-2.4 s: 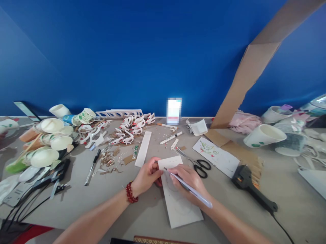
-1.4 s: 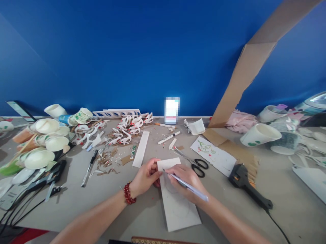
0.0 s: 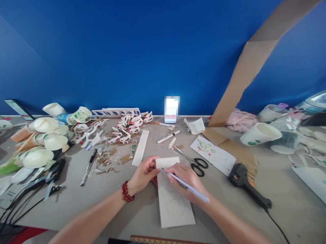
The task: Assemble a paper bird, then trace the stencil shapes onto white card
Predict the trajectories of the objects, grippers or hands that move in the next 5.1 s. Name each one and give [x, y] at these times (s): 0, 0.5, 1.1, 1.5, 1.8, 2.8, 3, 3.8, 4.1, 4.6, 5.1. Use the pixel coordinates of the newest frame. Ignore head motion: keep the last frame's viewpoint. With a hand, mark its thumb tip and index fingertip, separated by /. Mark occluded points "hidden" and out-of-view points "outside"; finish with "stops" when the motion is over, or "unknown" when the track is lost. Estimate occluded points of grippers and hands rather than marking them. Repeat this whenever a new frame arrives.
white rectangular card: [174, 192] [174, 193] [169, 186] [169, 185] [167, 187] [165, 191] [164, 191] [168, 188] [167, 186] [166, 171] [166, 171]
lavender pen-shaped craft tool: [187, 186] [186, 185] [191, 174] [186, 174] [197, 176] [188, 183] [188, 184] [188, 183] [185, 178] [185, 167] [184, 166]
left hand: [162, 169]/[162, 161] [163, 168]/[162, 161] [161, 168]/[157, 153] [162, 168]/[158, 153] [161, 168]/[158, 154] [161, 169]/[159, 156] [161, 169]/[160, 158] [163, 168]/[160, 157] [161, 166]/[158, 156] [163, 157]/[160, 149] [163, 157]/[160, 149]
right hand: [170, 175]/[166, 175] [170, 174]/[166, 175] [174, 168]/[169, 164] [178, 169]/[167, 161] [178, 167]/[176, 171] [170, 173]/[164, 169] [170, 172]/[165, 169] [169, 170]/[165, 170] [168, 168]/[165, 168] [170, 157]/[166, 157] [169, 157]/[166, 157]

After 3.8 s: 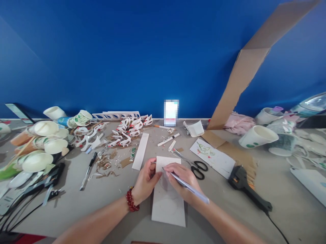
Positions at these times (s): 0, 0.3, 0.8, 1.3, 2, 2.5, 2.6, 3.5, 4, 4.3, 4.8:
white rectangular card: [169, 192] [167, 189] [166, 174] stops
lavender pen-shaped craft tool: [188, 186] [185, 181] [185, 169] [184, 169] [185, 167] [184, 167] [182, 167] [185, 165] [185, 165] [184, 165] [186, 167]
left hand: [163, 171]/[160, 160] [161, 169]/[159, 159] [163, 160]/[161, 152] [163, 160]/[161, 152] stops
right hand: [169, 173]/[165, 173] [168, 171]/[165, 171] [170, 160]/[166, 160] [169, 160]/[166, 160] [169, 159]/[166, 160] [168, 160]/[165, 161] [168, 160]/[165, 162] [169, 160]/[166, 160] [169, 160]/[166, 161] stops

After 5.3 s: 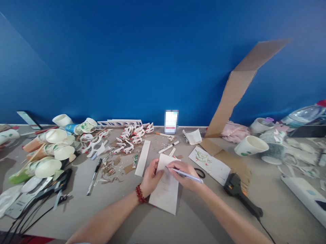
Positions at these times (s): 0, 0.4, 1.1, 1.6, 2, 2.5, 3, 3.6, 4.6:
white rectangular card: [167, 183] [166, 183] [166, 183] [166, 184] [165, 185] [166, 174] [164, 188] stops
lavender pen-shaped craft tool: [185, 174] [186, 174] [187, 175] [184, 176] [196, 165] [202, 169] [198, 180] [193, 187] [188, 189]
left hand: [164, 169]/[163, 161] [164, 169]/[163, 161] [164, 169]/[163, 161] [165, 170]/[164, 161] [167, 171]/[166, 162] [147, 155]/[162, 162] [161, 182]/[167, 174] [168, 178]/[169, 174] [169, 179]/[169, 176]
right hand: [170, 168]/[168, 170] [171, 169]/[170, 171] [172, 169]/[169, 171] [171, 170]/[168, 172] [180, 161]/[177, 161] [186, 162]/[183, 161] [182, 177]/[177, 174] [177, 180]/[172, 178] [174, 180]/[170, 180]

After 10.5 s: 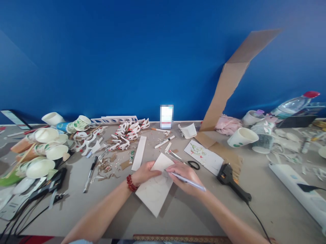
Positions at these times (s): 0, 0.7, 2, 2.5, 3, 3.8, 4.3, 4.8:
lavender pen-shaped craft tool: [186, 180] [185, 176] [188, 175] [182, 178] [192, 173] [189, 175] [185, 175] [188, 172]

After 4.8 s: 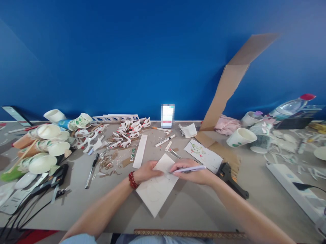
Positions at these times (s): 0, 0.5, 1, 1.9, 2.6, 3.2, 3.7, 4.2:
white rectangular card: [158, 184] [157, 184] [158, 184] [157, 186] [161, 172] [174, 178] stops
lavender pen-shaped craft tool: [189, 169] [192, 172] [190, 172] [188, 171] [206, 162] [196, 168] [194, 177] [187, 180]
left hand: [167, 174]/[167, 171] [167, 174]/[168, 170] [166, 174]/[167, 171] [166, 175]/[166, 171] [163, 163]/[163, 160] [159, 159]/[164, 158] [165, 164]/[165, 163] [166, 166]/[163, 167]
right hand: [174, 173]/[171, 174] [178, 174]/[175, 175] [176, 174]/[173, 175] [174, 174]/[172, 177] [192, 151]/[187, 150] [179, 163]/[176, 159] [178, 164]/[171, 161] [173, 169]/[168, 166]

